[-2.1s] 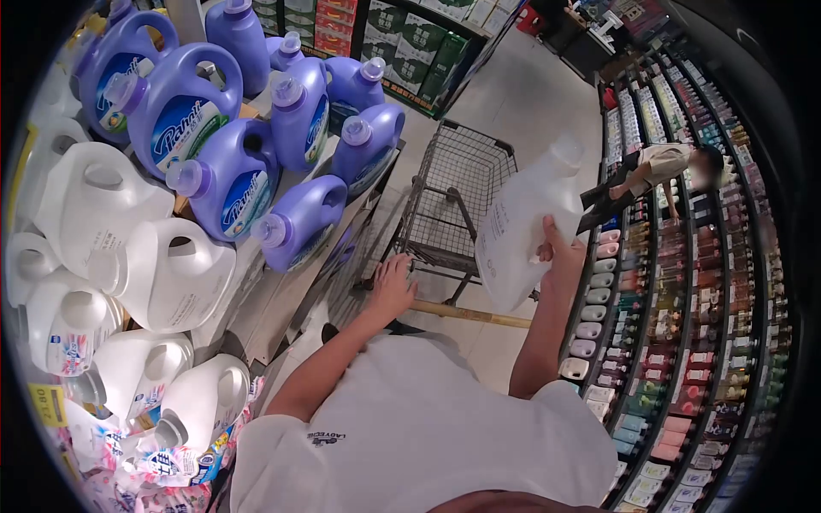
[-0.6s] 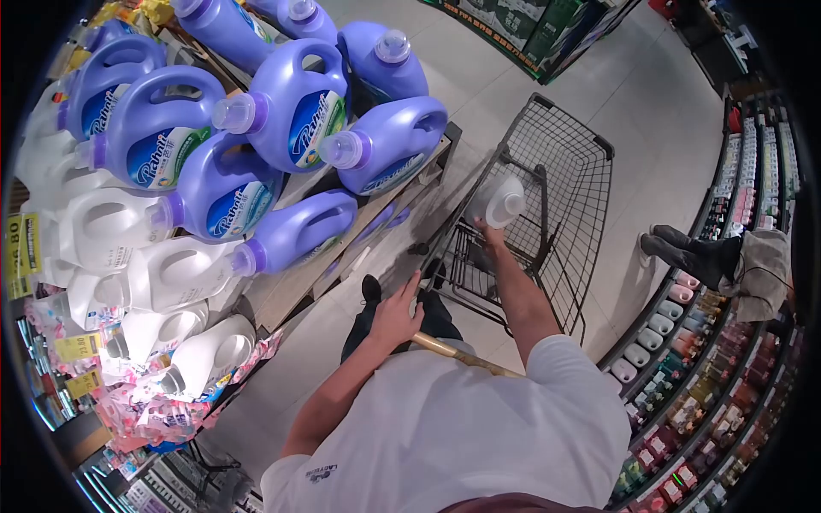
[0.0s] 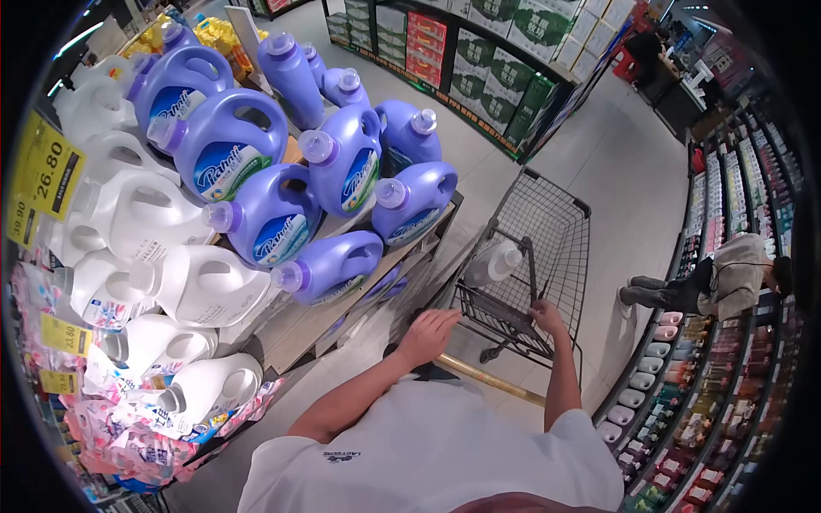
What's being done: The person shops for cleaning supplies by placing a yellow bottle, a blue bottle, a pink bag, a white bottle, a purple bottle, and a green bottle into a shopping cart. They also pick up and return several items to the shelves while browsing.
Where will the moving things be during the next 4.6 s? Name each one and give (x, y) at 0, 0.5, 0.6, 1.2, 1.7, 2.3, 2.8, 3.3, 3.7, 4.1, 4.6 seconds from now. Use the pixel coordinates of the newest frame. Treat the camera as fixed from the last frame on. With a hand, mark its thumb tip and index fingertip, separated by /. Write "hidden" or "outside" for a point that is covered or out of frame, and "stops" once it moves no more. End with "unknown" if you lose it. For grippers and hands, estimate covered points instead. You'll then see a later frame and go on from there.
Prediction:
wire shopping cart: (523, 269) (524, 278) (530, 276) (566, 227) (568, 179) (531, 124) (494, 89) (469, 68) (453, 56) (438, 51) (405, 46)
left hand: (448, 329)/(456, 312) (459, 323)/(464, 316) (459, 318)/(464, 311) (488, 260)/(490, 254) (517, 223)/(515, 219) (523, 175)/(517, 179) (507, 133)/(502, 139) (491, 103)/(485, 108) (471, 86)/(466, 99) (458, 76)/(455, 88) (423, 67)/(421, 77)
right hand: (528, 311)/(532, 305) (544, 357)/(544, 356) (546, 353)/(538, 357) (568, 292)/(558, 305) (589, 224)/(584, 241) (570, 162)/(572, 176) (539, 119)/(546, 135) (514, 97)/(520, 100) (491, 82)/(494, 86) (475, 67)/(479, 70) (447, 56)/(451, 61)

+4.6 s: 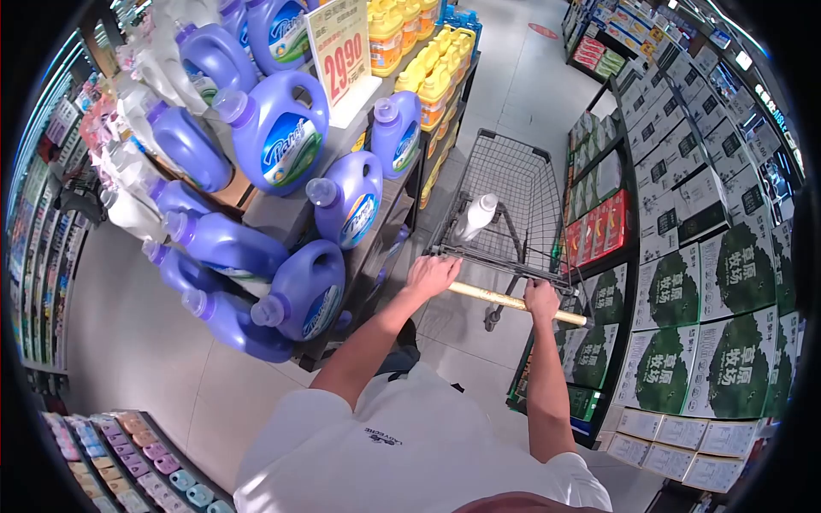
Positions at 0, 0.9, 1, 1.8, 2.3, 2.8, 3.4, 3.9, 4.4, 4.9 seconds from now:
wire shopping cart: (507, 218) (503, 133) (511, 129) (559, 91) (540, 92) (527, 104) (557, 95) (602, 57) stops
purple detergent bottle: (396, 133) (396, 133) (396, 133) (396, 133) (396, 133) (396, 133) (402, 130) (451, 122) (498, 144) (528, 126)
left hand: (460, 262)/(449, 267) (475, 199)/(465, 207) (478, 191)/(469, 199) (506, 153)/(497, 160) (505, 153)/(498, 161) (433, 124)/(412, 117) (396, 110)/(383, 110) (452, 99)/(439, 90) (501, 106)/(481, 97) (491, 123)/(496, 126)
right hand: (530, 280)/(533, 288) (534, 228)/(538, 237) (534, 231)/(536, 239) (544, 185)/(547, 195) (549, 176)/(552, 183) (551, 176)/(554, 184) (558, 167)/(560, 173) (548, 146)/(549, 141) (540, 139)/(535, 127) (588, 105)/(579, 112)

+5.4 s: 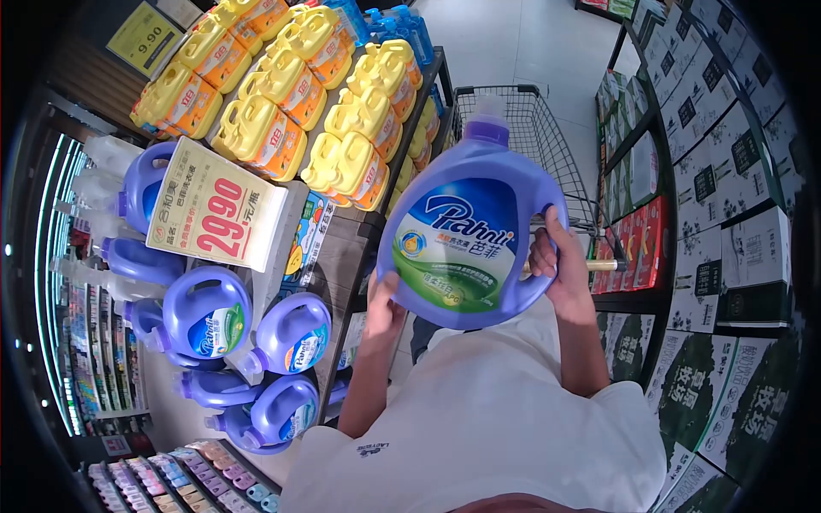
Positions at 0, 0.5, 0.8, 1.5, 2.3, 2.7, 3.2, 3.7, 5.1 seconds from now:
wire shopping cart: (532, 141) (532, 141) (532, 141) (463, 171) (471, 181) (483, 175) (476, 178) (501, 165) (500, 79)
purple detergent bottle: (472, 231) (409, 305) (420, 283) (559, 159) (509, 208) (498, 218) (499, 217) (521, 126) (521, 126)
left hand: (389, 267)/(408, 252) (397, 232)/(418, 214) (420, 221)/(433, 213) (487, 281)/(474, 292) (453, 327)/(436, 339) (453, 329)/(436, 340) (455, 317)/(438, 330) (463, 270)/(444, 284) (496, 108)/(483, 129)
right hand: (553, 210)/(537, 227) (462, 364)/(428, 331) (466, 337)/(448, 289) (562, 165)/(586, 159) (504, 204)/(510, 205) (493, 233)/(498, 229) (502, 245)/(509, 238) (536, 240)/(538, 222) (557, 116)/(561, 126)

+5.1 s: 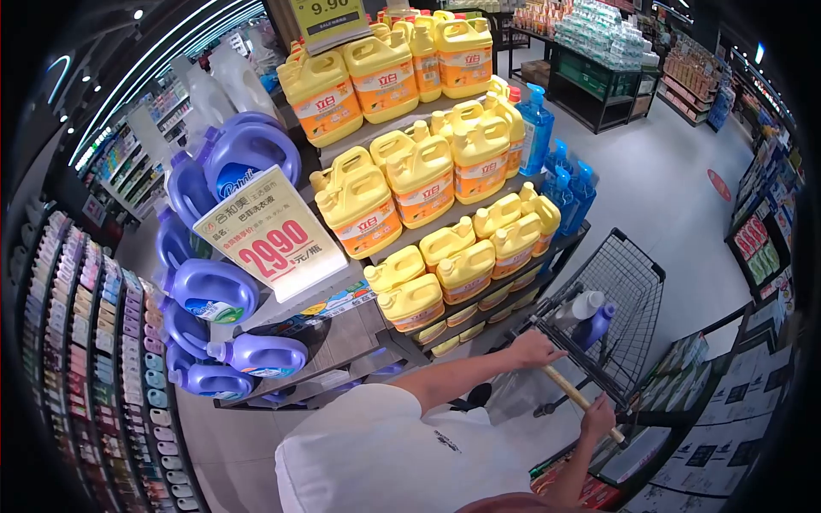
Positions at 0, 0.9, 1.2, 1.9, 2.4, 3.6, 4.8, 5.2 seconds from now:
wire shopping cart: (600, 314) (626, 285) (630, 271) (632, 258) (631, 251) (631, 251) (632, 275) (626, 278)
yellow dish soap jug: (516, 244) (516, 244) (516, 244) (516, 244) (515, 242) (656, 230) (678, 264) (652, 286)
left hand: (564, 354)/(540, 356) (610, 303)/(590, 310) (615, 298)/(597, 304) (609, 301)/(605, 302) (538, 297)/(538, 298) (616, 281)/(631, 249) (623, 321)/(607, 326) (613, 332)/(599, 337)
right hand: (603, 395)/(598, 402) (639, 341)/(635, 350) (646, 314)/(643, 317) (555, 232)/(546, 216) (526, 236)/(513, 220) (678, 218)/(667, 225) (667, 278)/(674, 277) (637, 305)/(638, 303)

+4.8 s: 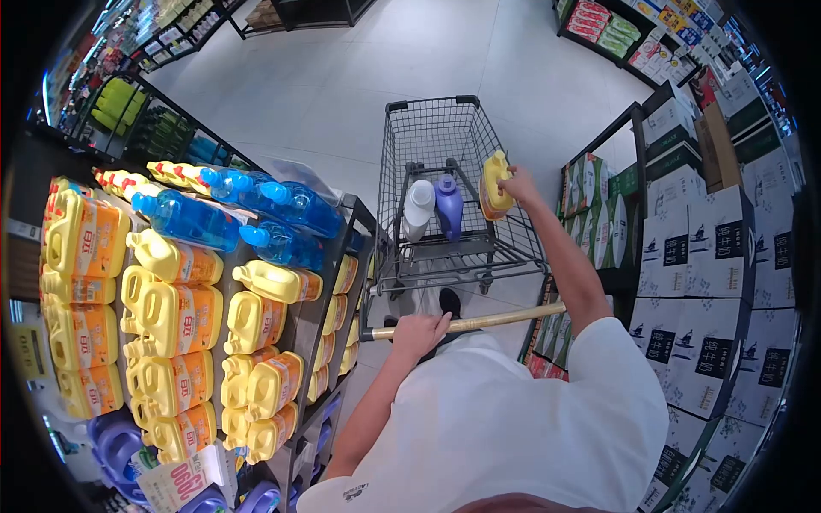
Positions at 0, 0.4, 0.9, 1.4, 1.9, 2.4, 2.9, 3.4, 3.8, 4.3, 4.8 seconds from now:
wire shopping cart: (449, 199) (444, 206) (445, 204) (443, 206) (444, 187) (446, 151) (427, 131) (390, 110) (354, 95) (327, 88) (311, 84)
yellow dish soap jug: (495, 185) (481, 206) (478, 223) (480, 223) (482, 199) stops
left hand: (450, 319)/(436, 329) (447, 333)/(435, 344) (447, 337)/(434, 349) (447, 335)/(434, 347) (460, 302)/(446, 311) (436, 250)/(414, 269) (432, 207)/(418, 231) (411, 168)/(404, 190) (392, 130)/(392, 148) (356, 104)/(360, 124) (333, 84)/(337, 97)
right hand: (498, 180)/(508, 166) (483, 210)/(484, 202) (487, 238)/(478, 226) (488, 238)/(485, 227) (514, 245)/(511, 233) (520, 210)/(520, 216) (503, 158)/(507, 172) (467, 114)/(476, 129) (433, 82)/(446, 96) (391, 60)/(403, 71) (365, 51)/(377, 57)

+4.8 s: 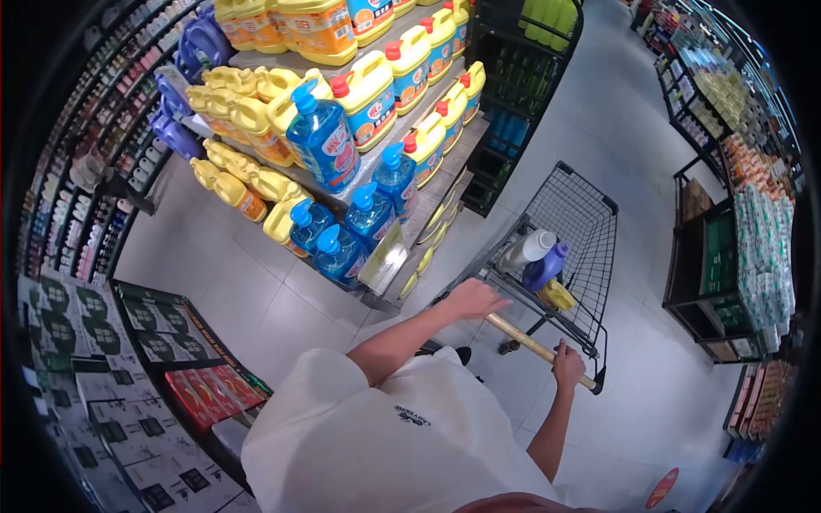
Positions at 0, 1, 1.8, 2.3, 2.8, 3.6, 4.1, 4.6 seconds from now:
wire shopping cart: (554, 263) (555, 228) (548, 212) (566, 217) (566, 217) (566, 217) (576, 216) (582, 215)
blue pump bottle: (395, 180) (395, 180) (402, 182) (454, 172) (532, 189) (564, 210) (621, 207) (584, 239)
left hand: (504, 305)/(491, 305) (533, 293)/(523, 293) (534, 276)/(531, 277) (503, 250)/(490, 233) (512, 223)/(515, 218) (537, 237)/(534, 224) (535, 278)/(537, 265) (535, 273)/(541, 265)
right hand: (564, 341)/(557, 351) (542, 216)/(541, 213) (395, 175)/(394, 158) (443, 136)/(458, 126) (539, 119)/(552, 125) (621, 203)/(631, 185) (629, 192)/(635, 190) (590, 242)/(593, 234)

